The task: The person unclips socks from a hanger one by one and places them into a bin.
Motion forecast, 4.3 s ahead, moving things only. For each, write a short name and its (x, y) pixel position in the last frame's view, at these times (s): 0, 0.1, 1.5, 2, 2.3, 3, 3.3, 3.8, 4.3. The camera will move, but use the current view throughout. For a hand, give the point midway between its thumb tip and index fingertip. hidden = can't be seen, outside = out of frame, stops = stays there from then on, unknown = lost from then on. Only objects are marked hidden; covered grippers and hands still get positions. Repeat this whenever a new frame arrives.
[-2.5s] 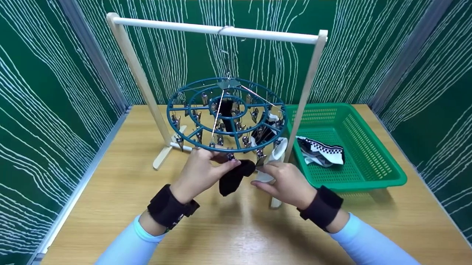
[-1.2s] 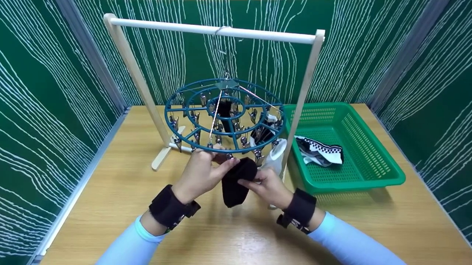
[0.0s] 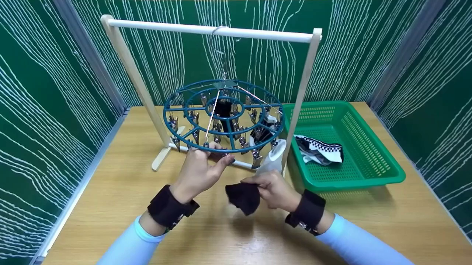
black sock: (243, 197) (245, 196) (311, 153) (326, 135) (325, 129) (322, 125) (324, 129) (315, 139) (309, 144)
right hand: (255, 182) (256, 181) (319, 141) (338, 122) (337, 116) (337, 115) (343, 124) (333, 135) (328, 145)

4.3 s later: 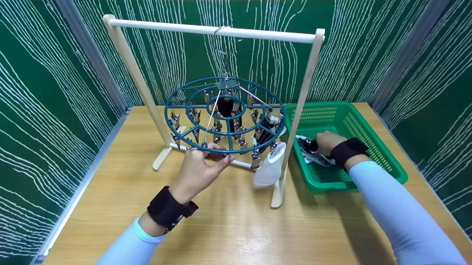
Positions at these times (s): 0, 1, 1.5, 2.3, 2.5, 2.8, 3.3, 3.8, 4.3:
black sock: (311, 145) (326, 147) stops
left hand: (240, 155) (239, 155) (239, 154) (238, 160) (238, 161) (236, 161) (229, 165) (249, 157) (244, 144)
right hand: (329, 146) (320, 121) (317, 118) (285, 139) (279, 138) (278, 135) (279, 133) (278, 134) (273, 139)

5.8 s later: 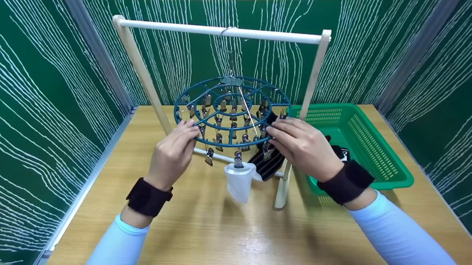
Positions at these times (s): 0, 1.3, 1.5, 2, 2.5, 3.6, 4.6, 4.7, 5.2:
white sock: (239, 182) (239, 182) (239, 182) (239, 182) (239, 182) (240, 180) (242, 178) (242, 178) (247, 189)
left hand: (206, 134) (241, 158) (244, 158) (249, 157) stops
right hand: (279, 134) (277, 136) (277, 136) (277, 138) (285, 140) (257, 179) (250, 180) (250, 180) (262, 189)

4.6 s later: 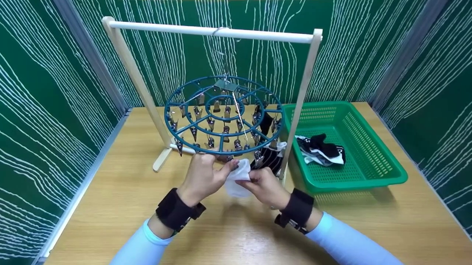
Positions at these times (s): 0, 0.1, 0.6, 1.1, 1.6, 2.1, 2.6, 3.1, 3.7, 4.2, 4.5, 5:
white sock: (238, 179) (238, 179) (244, 189) (264, 190) (289, 172) (317, 143) (327, 125) (323, 123) (313, 139) (310, 143) (312, 142) (321, 142)
right hand: (246, 180) (246, 181) (258, 189) (271, 179) (295, 162) (324, 132) (337, 116) (339, 117) (332, 134) (329, 145) (330, 141) (323, 119)

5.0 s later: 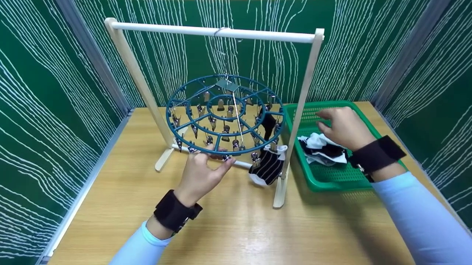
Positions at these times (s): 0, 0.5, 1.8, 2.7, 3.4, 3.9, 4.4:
left hand: (241, 154) (241, 155) (237, 161) (237, 145) (215, 141) (200, 138) (203, 140)
right hand: (325, 118) (314, 126) (278, 137) (271, 139) (286, 129) (273, 138) (270, 142)

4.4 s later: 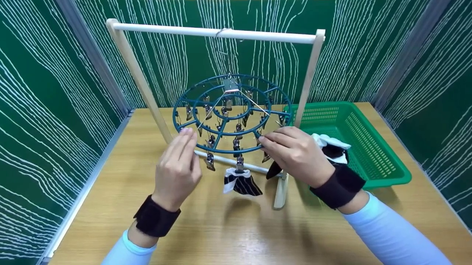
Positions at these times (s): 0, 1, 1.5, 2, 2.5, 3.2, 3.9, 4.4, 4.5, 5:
left hand: (205, 141) (241, 146) (240, 146) (238, 147) (247, 158) stops
right hand: (271, 142) (270, 139) (270, 141) (270, 140) (271, 138) (271, 140) (278, 163) (260, 177) (259, 176) (255, 184)

